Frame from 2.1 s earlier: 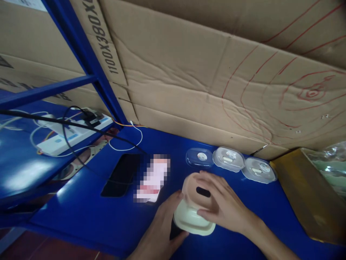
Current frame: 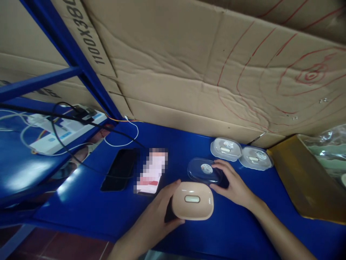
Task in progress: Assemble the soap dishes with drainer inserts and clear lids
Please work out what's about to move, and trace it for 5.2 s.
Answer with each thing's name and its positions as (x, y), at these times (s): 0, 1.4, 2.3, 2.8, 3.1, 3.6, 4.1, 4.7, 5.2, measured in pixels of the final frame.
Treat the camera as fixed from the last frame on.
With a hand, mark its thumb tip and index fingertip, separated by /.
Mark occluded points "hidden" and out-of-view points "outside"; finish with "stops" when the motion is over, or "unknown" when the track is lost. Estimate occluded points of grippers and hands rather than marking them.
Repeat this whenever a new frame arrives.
peach drainer insert: (193, 201) (194, 178) (185, 155) stops
clear lid with sticker: (204, 171) (195, 176) (185, 152) stops
gray drainer insert: (225, 150) (225, 150) (225, 150) (218, 175) (218, 182) (219, 167) (220, 167) (212, 185) (208, 186)
cream soap dish base: hidden hidden hidden hidden (213, 198) (215, 194) (214, 211) (206, 190) hidden
clear lid with sticker: (226, 147) (226, 147) (220, 148) stops
left hand: (177, 216)/(179, 182) (181, 204)/(180, 179) (180, 202)/(185, 182) (182, 206)/(190, 188) (183, 206)/(191, 190) (195, 217)/(208, 201) (201, 224)/(213, 203) (195, 197)/(201, 172) (196, 202)/(202, 171)
right hand: (212, 183)/(212, 167) (202, 192)/(201, 175) (219, 157)/(217, 143) (223, 195)/(218, 177) (223, 197)/(217, 183) (224, 181)/(220, 167) (224, 181)/(224, 162) (220, 200)/(219, 177) (223, 186)/(221, 164)

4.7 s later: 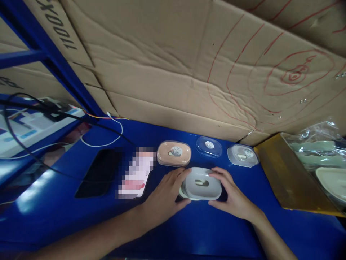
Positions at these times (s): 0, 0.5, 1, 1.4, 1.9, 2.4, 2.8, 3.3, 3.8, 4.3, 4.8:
clear lid with sticker: (175, 152) (175, 152) (175, 152) (175, 152) (175, 152) (175, 152) (175, 152) (175, 152) (175, 152) (176, 154) (184, 146)
gray drainer insert: (202, 184) (197, 186) (200, 190) (200, 187) (199, 188) (200, 188) (199, 184) (200, 187) (199, 183) (214, 172) (220, 171)
clear lid with sticker: (209, 147) (209, 147) (212, 157) (215, 161) (206, 171) (203, 178) (200, 181) (201, 185) (199, 181) (214, 170) (220, 169)
left hand: (184, 198)/(191, 171) (185, 203)/(192, 171) (189, 209)/(193, 172) (194, 207)/(192, 170) (191, 206)/(192, 169) (192, 209)/(192, 166) (188, 199)/(190, 163) (190, 202)/(195, 170) (189, 202)/(196, 171) (172, 167)/(178, 150) (183, 157)/(183, 139)
right hand: (210, 199)/(209, 176) (213, 185)/(211, 163) (212, 171)/(214, 155) (218, 170)/(218, 156) (217, 180)/(214, 165) (215, 190)/(213, 171) (209, 197)/(206, 179) (207, 203)/(202, 179) (206, 198)/(199, 179) (216, 185)/(215, 166) (215, 185)/(214, 167)

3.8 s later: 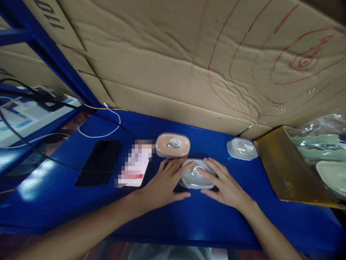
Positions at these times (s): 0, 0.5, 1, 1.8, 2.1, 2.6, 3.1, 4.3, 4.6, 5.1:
peach drainer insert: (172, 146) (172, 146) (172, 146) (181, 164) (182, 171) (183, 159) (183, 161) (180, 193) (181, 188) (189, 179)
cream soap dish base: hidden hidden hidden hidden hidden (182, 186) (180, 193) (180, 196) (180, 189) hidden
clear lid with sticker: (173, 144) (175, 146) (183, 138) (183, 139) (183, 139) (183, 139) (183, 139) (183, 139) (183, 138) (190, 176)
gray drainer insert: (197, 175) (212, 165) (219, 163) stops
clear lid with sticker: (197, 173) (213, 162) (219, 161) stops
left hand: (187, 193)/(194, 164) (171, 159)/(177, 143) (182, 149)/(182, 131) (180, 179)/(185, 162) (178, 186)/(187, 173) (180, 172)/(184, 160) (183, 175)/(186, 157) (187, 186)/(192, 160) (183, 150)/(188, 131) (186, 191)/(191, 167)
right hand: (204, 189)/(198, 171) (215, 177)/(214, 159) (214, 177)/(212, 159) (213, 176)/(209, 164) (204, 189)/(198, 180) (191, 204)/(188, 193) (190, 215)/(187, 203) (192, 207)/(183, 200) (192, 204)/(184, 196) (214, 184)/(213, 171)

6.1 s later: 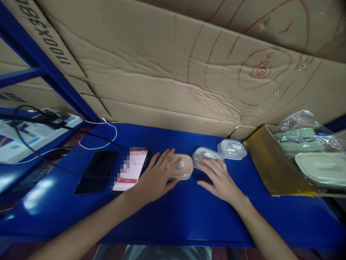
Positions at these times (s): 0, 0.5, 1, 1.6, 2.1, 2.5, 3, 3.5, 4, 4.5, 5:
peach drainer insert: (178, 167) (168, 145) stops
clear lid with sticker: (179, 165) (169, 143) stops
gray drainer insert: (208, 160) (203, 176) (196, 189) (194, 176) (201, 157) (202, 157) (201, 159) (190, 169) (191, 169) (189, 171) (189, 172)
cream soap dish base: hidden hidden hidden (191, 186) (191, 181) (191, 184) (188, 170) (190, 171) hidden hidden hidden
clear lid with sticker: (208, 157) (209, 159) (202, 153) (203, 141) (203, 141) (203, 141) (203, 141) (203, 141) (203, 141) (206, 151) (189, 169)
left hand: (175, 175)/(181, 159) (188, 191)/(198, 179) (188, 203)/(191, 177) (189, 190)/(193, 167) (187, 196)/(194, 186) (183, 196)/(191, 174) (179, 180)/(182, 158) (181, 182)/(185, 161) (181, 181)/(187, 166) (176, 182)/(184, 158) (177, 184)/(183, 152)
right hand: (199, 182)/(196, 166) (211, 173)/(209, 157) (206, 174)/(200, 166) (200, 187)/(193, 174) (206, 169)/(200, 159) (204, 172)/(199, 161) (208, 168)/(207, 153) (200, 179)/(193, 169) (206, 162)/(205, 148) (207, 161)/(209, 148) (197, 185)/(192, 167)

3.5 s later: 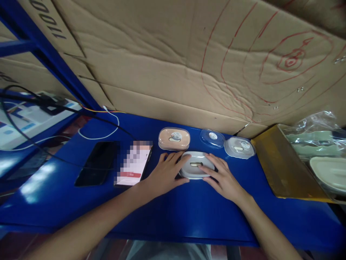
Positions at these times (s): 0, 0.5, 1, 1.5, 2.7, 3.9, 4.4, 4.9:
peach drainer insert: (174, 139) (174, 139) (174, 139) (174, 139) (174, 139) (182, 179) (182, 180) (186, 176)
clear lid with sticker: (175, 137) (175, 137) (175, 137) (175, 137) (175, 137) (182, 150) (182, 142) (182, 142)
gray drainer insert: (196, 165) (196, 166) (195, 169) (196, 169) (197, 168) (216, 150) stops
clear lid with sticker: (212, 138) (212, 138) (213, 148) (196, 166) (197, 165) (216, 147) stops
left hand: (186, 178)/(190, 157) (185, 178)/(192, 162) (181, 178)/(190, 154) (182, 180)/(189, 148) (185, 179)/(192, 154) (181, 161)/(181, 150) (185, 190)/(190, 168) (186, 195)/(198, 177)
right hand: (206, 177)/(199, 167) (213, 160)/(212, 145) (213, 158)/(215, 145) (203, 183)/(198, 165) (203, 181)/(198, 164) (191, 198)/(186, 182) (191, 197)/(185, 186) (200, 192)/(194, 184)

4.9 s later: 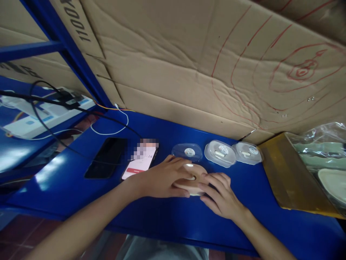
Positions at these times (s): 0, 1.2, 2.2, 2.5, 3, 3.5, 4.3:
peach drainer insert: (190, 178) (187, 165) (180, 199) (183, 196) (184, 185) (185, 169) (183, 167)
cream soap dish base: (190, 189) (181, 204) (183, 215) hidden hidden hidden hidden
clear lid with sticker: (187, 152) (187, 152) (187, 152) (187, 152) (187, 152) (187, 152) (188, 141)
left hand: (189, 196)/(202, 179) (187, 177)/(192, 162) (173, 217)/(186, 196) (176, 212)/(189, 194) (183, 202)/(190, 182) (186, 156)/(191, 139) (184, 150)/(186, 138)
right hand: (204, 195)/(197, 186) (198, 205)/(191, 192) (195, 233)/(189, 199) (193, 218)/(186, 201) (195, 203)/(188, 191) (197, 193)/(192, 175) (204, 186)/(194, 176)

